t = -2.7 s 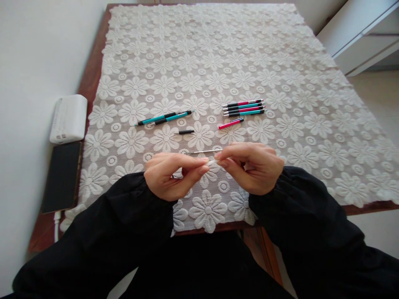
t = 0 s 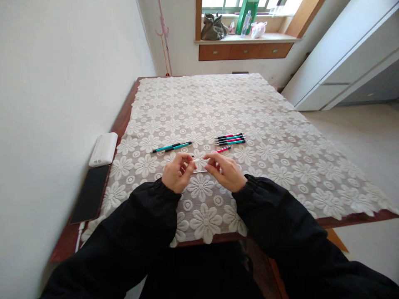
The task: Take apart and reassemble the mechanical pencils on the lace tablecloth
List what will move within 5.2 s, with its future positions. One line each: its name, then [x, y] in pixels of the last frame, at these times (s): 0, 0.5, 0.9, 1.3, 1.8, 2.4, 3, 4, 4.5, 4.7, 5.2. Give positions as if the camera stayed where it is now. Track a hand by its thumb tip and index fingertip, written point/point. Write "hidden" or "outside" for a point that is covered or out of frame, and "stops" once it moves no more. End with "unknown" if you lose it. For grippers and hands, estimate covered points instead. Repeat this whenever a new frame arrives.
pink pencil barrel: [224, 149] [224, 149] [224, 149] [224, 149] [224, 149] [218, 157] [209, 167] [213, 170] [213, 169] [208, 168] [214, 164]
left hand: [194, 163]/[192, 161] [190, 160]/[187, 160] [190, 163]/[188, 162] [191, 163]/[190, 162] [193, 161]/[191, 160] [193, 160]/[191, 160] [200, 164]/[196, 163] [201, 173]/[203, 168] [198, 164]/[197, 163] stops
right hand: [205, 167]/[203, 162] [208, 163]/[208, 167] [207, 166]/[203, 168] [211, 155]/[213, 155] [207, 162]/[208, 162] [215, 156]/[209, 154] [207, 168]/[200, 162] [203, 173]/[202, 168] [203, 172]/[203, 167] [202, 173]/[206, 168] [205, 166]/[206, 165]

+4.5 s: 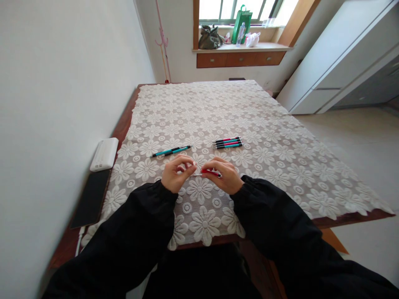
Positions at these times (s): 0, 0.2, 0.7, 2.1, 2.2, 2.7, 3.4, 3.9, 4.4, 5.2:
pink pencil barrel: [211, 172] [206, 172] [212, 168] [209, 168] [211, 166] [212, 164] [209, 172] [210, 165] [209, 163] [213, 162]
left hand: [196, 168]/[195, 166] [198, 172]/[197, 170] [197, 170]/[196, 169] [196, 172]/[201, 158] [194, 170]/[200, 160] [198, 176]/[199, 174] [198, 176]/[198, 175] [197, 174]/[198, 175] [198, 174]/[198, 175] [193, 171]/[195, 172]
right hand: [201, 175]/[201, 171] [200, 176]/[204, 172] [204, 169]/[204, 169] [209, 167]/[209, 158] [212, 164]/[211, 158] [213, 164]/[215, 157] [207, 174]/[209, 171] [211, 167]/[209, 164] [209, 164]/[208, 161] [216, 156]/[213, 158]

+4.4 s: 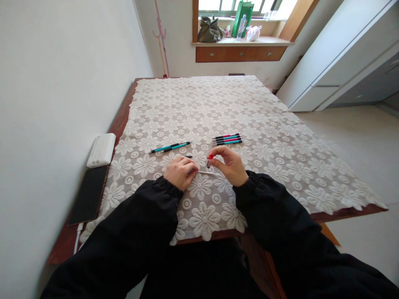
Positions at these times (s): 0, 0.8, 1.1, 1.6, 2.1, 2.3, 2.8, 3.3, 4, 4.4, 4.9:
pink pencil barrel: [210, 159] [214, 158] [216, 155] [225, 168] [215, 163] [215, 161] [213, 163] [217, 155] [224, 152] [225, 152] [221, 155]
thin white refill tube: [205, 173] [204, 169] [204, 167] [203, 165] [200, 161] [199, 161] [196, 161] stops
left hand: [198, 171]/[198, 171] [194, 167]/[195, 168] [192, 166]/[193, 166] [193, 166]/[193, 166] [190, 161]/[191, 161] [189, 160]/[190, 160] [189, 159]/[190, 160] [189, 159]/[191, 156] stops
right hand: [209, 160]/[209, 157] [217, 152]/[214, 154] [216, 151]/[212, 153] [227, 174]/[228, 168] [217, 165]/[212, 161] [213, 163]/[213, 161] [210, 164]/[209, 166] [215, 155]/[215, 149] [227, 147]/[226, 139] [229, 143]/[228, 141] [221, 153]/[222, 147]

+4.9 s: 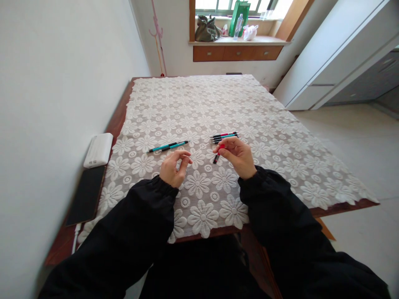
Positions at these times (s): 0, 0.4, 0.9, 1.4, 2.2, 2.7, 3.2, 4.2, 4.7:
pink pencil barrel: [219, 153] [214, 152] [214, 155] [209, 164] [207, 168] stops
thin white refill tube: [192, 161] [198, 155] [201, 157] [200, 164] [199, 168] stops
left hand: [188, 158]/[190, 155] [186, 160]/[190, 157] [189, 160]/[193, 158] [197, 166]/[199, 164] [197, 167]/[197, 169] [198, 168]/[197, 170] [199, 170]/[198, 167] [198, 168]/[197, 168] [200, 169]/[198, 175]
right hand: [218, 151]/[220, 145] [214, 154]/[213, 151] [211, 157]/[208, 156] [205, 166]/[202, 163] [202, 169]/[202, 168] stops

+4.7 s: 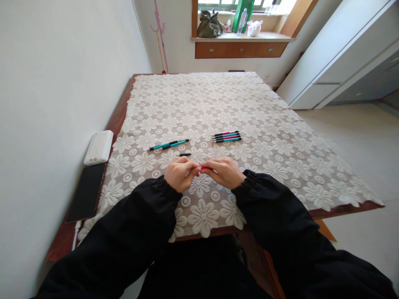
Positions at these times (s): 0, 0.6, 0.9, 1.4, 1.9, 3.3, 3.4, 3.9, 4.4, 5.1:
pink pencil barrel: [207, 168] [206, 167] [208, 166] [217, 154] [206, 161] [203, 166] [203, 166] [203, 169] [208, 163] [204, 163]
thin white refill tube: [198, 168] [196, 168] [194, 166] [225, 140] [203, 153] [196, 160] [196, 160] [198, 163] [205, 152] [197, 157]
left hand: [201, 169]/[199, 174] [200, 168]/[198, 165] [201, 170]/[197, 157] [182, 169]/[188, 165] [187, 154]/[191, 149] [188, 156]/[187, 153] [188, 156]/[187, 153] [197, 164]/[197, 161] [183, 158]/[186, 150] [182, 155]/[186, 151]
right hand: [200, 171]/[201, 170] [200, 170]/[201, 170] [203, 167]/[203, 168] [219, 149]/[215, 152] [207, 161]/[202, 161] [203, 169]/[198, 169] [202, 169]/[198, 169] [201, 172]/[198, 172] [206, 162]/[202, 162] [203, 164]/[199, 164]

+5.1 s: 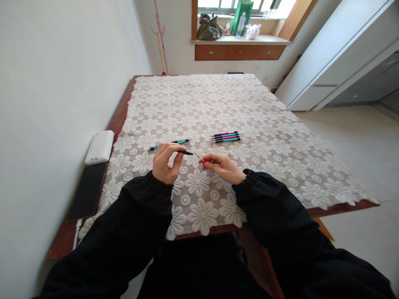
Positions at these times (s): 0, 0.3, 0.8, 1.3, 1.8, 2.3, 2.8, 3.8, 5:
pink pencil barrel: [204, 162] [205, 162] [206, 163] [210, 163] [212, 162] [208, 162] [207, 161] [206, 160] [223, 143]
black pencil grip tip: [186, 152] [185, 151] [188, 155] [196, 161] [198, 159] [197, 159] [197, 159] [195, 158] [210, 147]
left hand: [183, 154]/[187, 151] [181, 153]/[185, 149] [184, 158]/[189, 154] [193, 162]/[193, 159] [195, 162]/[193, 157] [194, 161]/[192, 156] [194, 161]/[191, 155] [193, 159]/[189, 155] [184, 153]/[185, 151]
right hand: [203, 163]/[199, 163] [203, 164]/[199, 164] [204, 165]/[199, 164] [203, 166]/[203, 161] [204, 164]/[203, 162] [206, 161]/[204, 162] [205, 162]/[204, 163] [206, 161]/[205, 163] [230, 143]/[228, 141]

